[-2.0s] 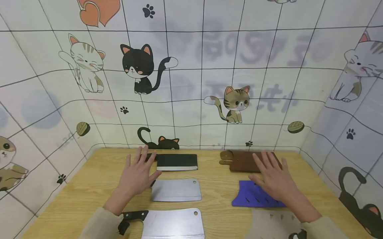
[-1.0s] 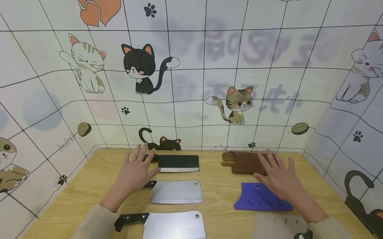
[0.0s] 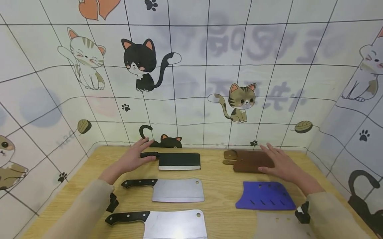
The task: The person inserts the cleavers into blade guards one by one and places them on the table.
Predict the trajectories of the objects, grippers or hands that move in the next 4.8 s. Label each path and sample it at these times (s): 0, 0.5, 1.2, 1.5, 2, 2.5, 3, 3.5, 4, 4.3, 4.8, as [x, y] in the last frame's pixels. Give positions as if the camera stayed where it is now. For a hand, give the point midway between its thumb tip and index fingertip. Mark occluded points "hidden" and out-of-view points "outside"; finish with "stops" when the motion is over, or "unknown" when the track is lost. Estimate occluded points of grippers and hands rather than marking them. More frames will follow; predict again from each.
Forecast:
black-bladed cleaver: [171, 161] [171, 161] [171, 160] [171, 160] [171, 161] [173, 159] [180, 159] [182, 160] [184, 159] [186, 159] [188, 158]
brown leather blade sheath: [253, 161] [253, 161] [252, 162] [253, 162] [252, 162] [248, 163] [242, 163] [238, 163] [234, 163] [232, 162] [228, 160]
left hand: [156, 149] [157, 150] [157, 156] [157, 157] [157, 157] [158, 154] [165, 154] [168, 154] [171, 154] [173, 153] [175, 152]
right hand: [262, 157] [257, 161] [255, 164] [257, 165] [255, 165] [252, 166] [245, 165] [240, 164] [236, 164] [234, 163] [230, 161]

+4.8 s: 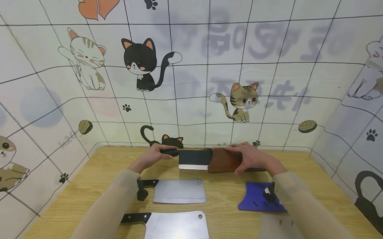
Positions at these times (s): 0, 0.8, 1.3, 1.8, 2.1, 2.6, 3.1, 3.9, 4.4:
black-bladed cleaver: [189, 159] [194, 157] [195, 156] [195, 154] [195, 152] [195, 151] [193, 156] stops
brown leather blade sheath: [230, 161] [229, 160] [225, 159] [220, 158] [218, 157] [216, 157] [215, 160] [223, 164] [223, 164]
blue plastic blade guard: [261, 199] [261, 199] [261, 199] [261, 199] [261, 199] [261, 199] [261, 199] [261, 199] [275, 211]
left hand: [177, 153] [183, 152] [185, 151] [189, 151] [192, 150] [194, 152] [187, 155] [142, 181] [142, 184]
right hand: [233, 161] [230, 161] [225, 160] [221, 160] [218, 159] [217, 159] [220, 162] [266, 183] [273, 195]

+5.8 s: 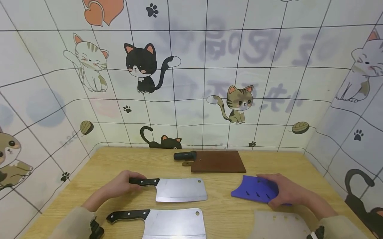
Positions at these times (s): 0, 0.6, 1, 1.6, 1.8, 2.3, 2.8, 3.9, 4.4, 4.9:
smaller silver cleaver with black handle: [170, 189] [178, 176] [181, 173] [184, 172] [185, 172] [185, 172] [183, 174] [184, 172] [186, 168] [190, 171]
blue plastic blade guard: [260, 190] [252, 185] [243, 183] [236, 183] [236, 183] [235, 182] [235, 182] [234, 182] [233, 175] [240, 173]
left hand: [147, 185] [153, 176] [157, 173] [160, 173] [160, 173] [160, 173] [160, 174] [160, 173] [162, 171] [164, 171]
right hand: [265, 191] [259, 187] [250, 186] [245, 187] [245, 187] [244, 187] [244, 187] [243, 187] [244, 179] [250, 178]

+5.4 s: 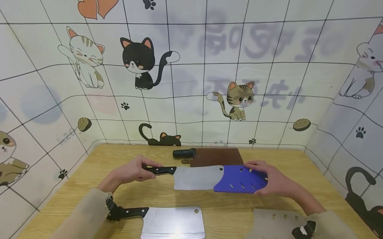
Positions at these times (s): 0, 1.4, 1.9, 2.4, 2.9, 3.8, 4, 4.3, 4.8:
smaller silver cleaver with black handle: [187, 177] [187, 178] [187, 177] [192, 176] [194, 178] [201, 176] [203, 176] [202, 178] [202, 180]
blue plastic blade guard: [242, 180] [236, 180] [234, 178] [231, 178] [231, 179] [224, 181] [226, 181] [224, 185] [223, 185]
left hand: [161, 173] [165, 171] [164, 172] [171, 170] [172, 171] [184, 175] [186, 175] [187, 178] [182, 179]
right hand: [250, 180] [245, 179] [242, 180] [239, 178] [240, 179] [232, 181] [233, 181] [232, 184] [231, 186]

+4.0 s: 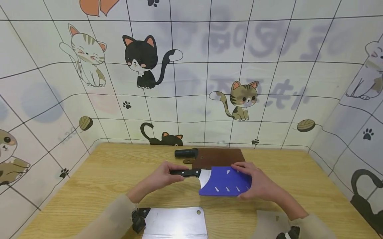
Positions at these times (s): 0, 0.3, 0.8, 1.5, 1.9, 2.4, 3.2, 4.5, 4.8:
smaller silver cleaver with black handle: [205, 177] [205, 179] [204, 181] [204, 182] [205, 187] stops
blue plastic blade guard: [229, 182] [229, 185] [226, 188] [228, 189] [228, 197] stops
large silver cleaver with black handle: [163, 222] [163, 222] [163, 222] [163, 222] [163, 222] [163, 222] [163, 222] [171, 205] [179, 185]
translucent white blade guard: [273, 225] [273, 225] [273, 225] [273, 225] [273, 225] [273, 225] outside [268, 221] [255, 209]
left hand: [189, 176] [189, 178] [184, 180] [178, 178] [165, 179] [143, 202] [135, 215] [142, 201] [152, 186]
right hand: [236, 182] [235, 186] [234, 187] [233, 187] [244, 191] [274, 224] [285, 229] [267, 211] [257, 201]

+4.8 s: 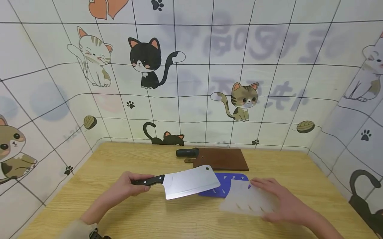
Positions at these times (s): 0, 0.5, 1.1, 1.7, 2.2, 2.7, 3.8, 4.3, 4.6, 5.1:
large silver cleaver with black handle: [181, 183] [185, 179] [186, 182] [184, 183] [184, 188] [183, 192] [186, 197] [193, 192] [193, 200] [200, 198]
translucent white blade guard: [252, 199] [247, 196] [245, 199] [245, 201] [246, 194] [247, 198] [243, 200] [237, 195] [238, 203] [227, 203]
left hand: [154, 184] [159, 180] [160, 182] [158, 182] [157, 185] [158, 186] [162, 189] [168, 184] [168, 190] [176, 190]
right hand: [257, 199] [251, 196] [250, 198] [251, 198] [253, 195] [252, 197] [249, 200] [245, 196] [245, 201] [237, 200]

